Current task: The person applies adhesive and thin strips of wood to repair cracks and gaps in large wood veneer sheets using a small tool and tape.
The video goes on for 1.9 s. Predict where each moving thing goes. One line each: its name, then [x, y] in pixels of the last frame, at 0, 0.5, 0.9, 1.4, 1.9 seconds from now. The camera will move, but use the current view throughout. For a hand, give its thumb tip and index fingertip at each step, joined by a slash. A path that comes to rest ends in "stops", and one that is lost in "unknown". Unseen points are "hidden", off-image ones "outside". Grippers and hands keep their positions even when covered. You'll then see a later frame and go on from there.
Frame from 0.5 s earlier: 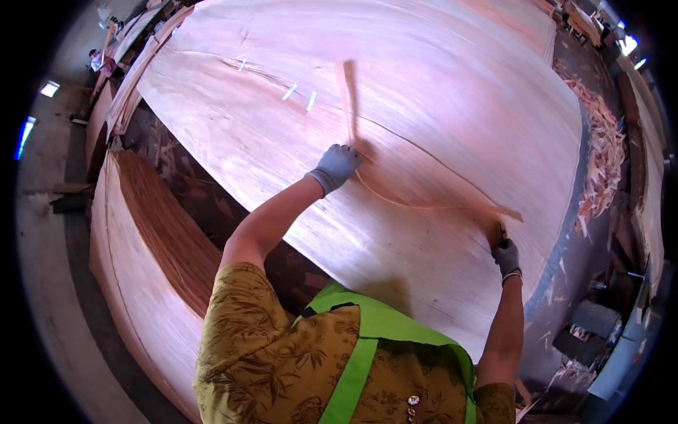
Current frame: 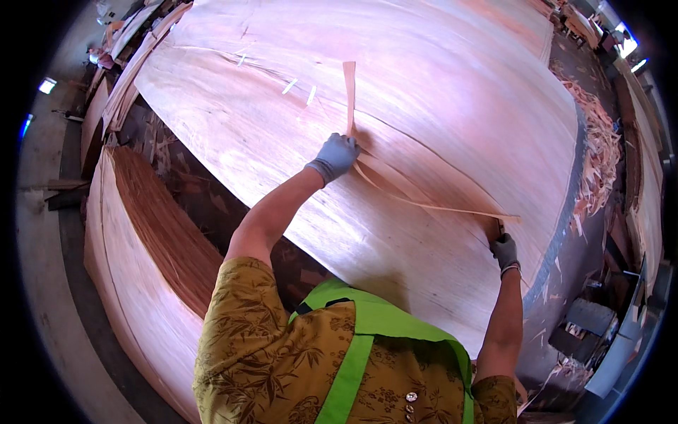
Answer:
long thin wood veneer strip: [386, 193] [261, 183] [288, 248] hidden hidden
small utility knife: [501, 227] [495, 226] [492, 228] [501, 345] [494, 329]
left hand: [350, 152]/[350, 150] [198, 192]/[198, 183] [282, 279]/[281, 276] [339, 216]/[337, 195] [439, 311]/[456, 302]
right hand: [493, 241]/[495, 241] [488, 233]/[491, 233] [491, 240]/[493, 237] [484, 343]/[491, 337] [483, 345]/[490, 343]

